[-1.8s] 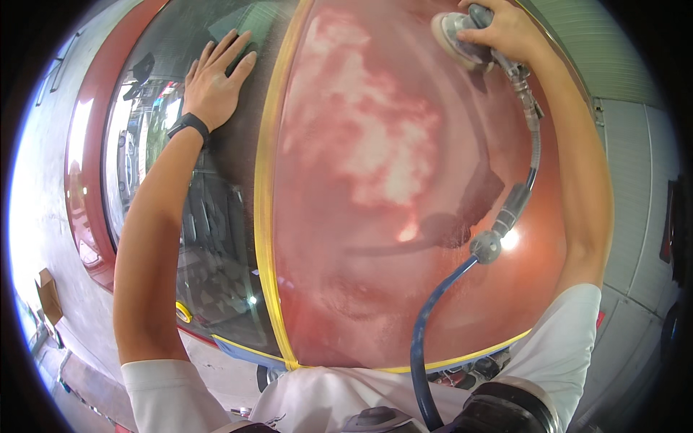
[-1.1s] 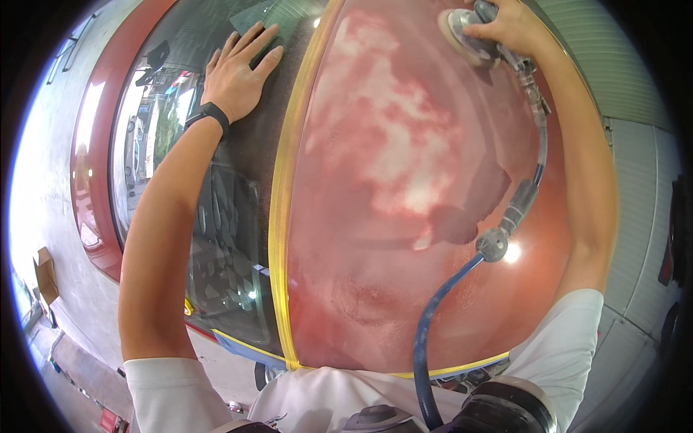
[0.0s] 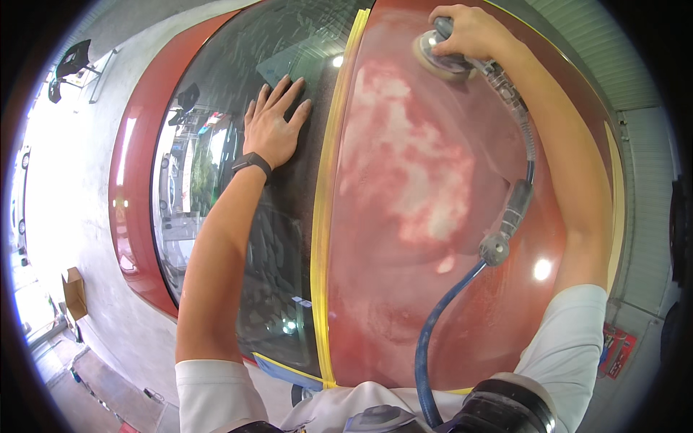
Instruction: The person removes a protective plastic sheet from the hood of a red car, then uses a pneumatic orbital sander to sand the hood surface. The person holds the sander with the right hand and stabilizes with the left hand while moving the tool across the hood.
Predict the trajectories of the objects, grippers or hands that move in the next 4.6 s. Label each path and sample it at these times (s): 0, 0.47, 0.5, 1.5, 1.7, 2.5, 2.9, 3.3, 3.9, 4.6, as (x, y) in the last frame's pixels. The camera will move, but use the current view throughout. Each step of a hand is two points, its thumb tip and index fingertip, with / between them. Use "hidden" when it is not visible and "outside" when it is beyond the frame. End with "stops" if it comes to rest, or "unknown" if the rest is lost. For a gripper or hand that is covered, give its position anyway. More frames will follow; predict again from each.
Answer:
pneumatic orbital sander with blue air hose: (443, 52) (421, 82) (426, 72) (427, 56) (418, 60) (432, 42) (407, 131) (424, 48) (429, 167) (474, 83)
right hand: (436, 53)/(432, 24) (424, 82)/(414, 50) (426, 72)/(418, 41) (431, 56)/(421, 26) (420, 58)/(411, 27) (433, 40)/(425, 13) (421, 130)/(401, 92) (424, 50)/(415, 22) (441, 179)/(423, 142) (471, 92)/(468, 59)

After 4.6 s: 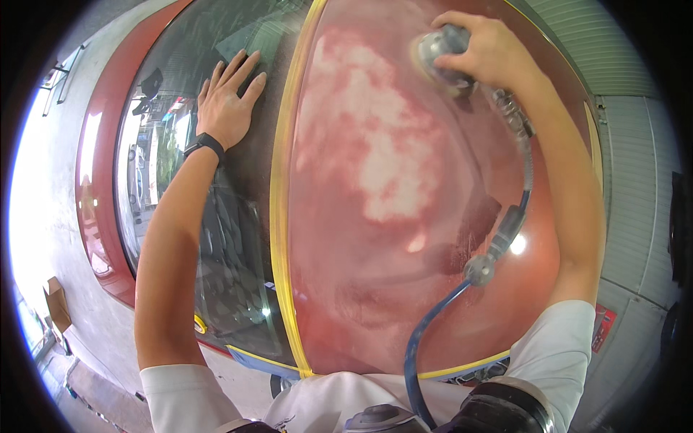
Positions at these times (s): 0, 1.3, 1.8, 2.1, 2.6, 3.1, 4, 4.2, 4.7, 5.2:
pneumatic orbital sander with blue air hose: (445, 54) (425, 33) (441, 16) (383, 40) (466, 152) (475, 98) (480, 119) (457, 185) (488, 147) (486, 179)
right hand: (441, 63)/(439, 29) (419, 34)/(416, 3) (432, 14)/outside (393, 39)/(385, 9) (469, 172)/(464, 129) (478, 109)/(477, 71) (480, 135)/(477, 95) (462, 200)/(458, 155) (488, 159)/(487, 118) (487, 193)/(489, 152)

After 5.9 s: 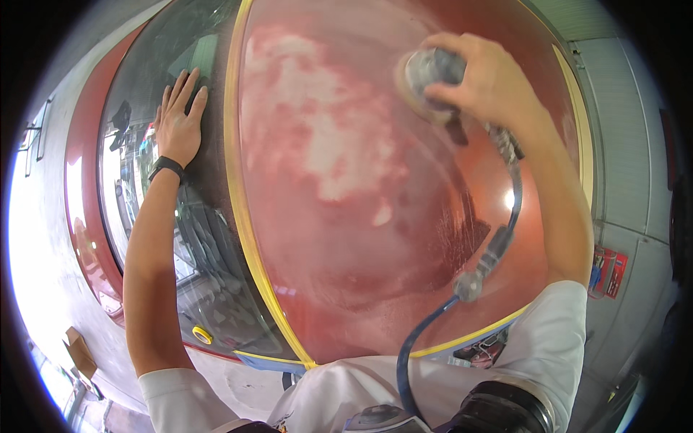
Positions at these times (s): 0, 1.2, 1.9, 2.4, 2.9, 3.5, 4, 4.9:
pneumatic orbital sander with blue air hose: (433, 80) (418, 34) (428, 57) (434, 45) (372, 54) (387, 21) (380, 8) (324, 40)
right hand: (435, 92)/(427, 50) (414, 42)/(412, 8) (427, 61)/(422, 26) (434, 51)/(427, 16) (383, 63)/(372, 23) (383, 32)/outside (374, 9)/outside (338, 37)/(330, 2)

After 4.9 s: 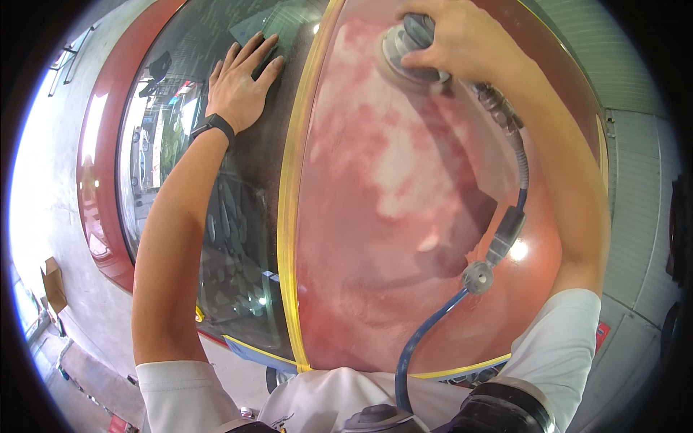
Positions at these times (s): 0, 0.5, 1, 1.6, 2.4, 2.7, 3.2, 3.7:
pneumatic orbital sander with blue air hose: (413, 52) (432, 38) (418, 28) (423, 14) (506, 94) (470, 106) (506, 57) (489, 70)
right hand: (428, 55)/(427, 20) (442, 39)/(442, 8) (426, 25)/outside (419, 16)/outside (506, 100)/(510, 68) (474, 118)/(469, 73) (502, 56)/(505, 30) (492, 74)/(491, 38)

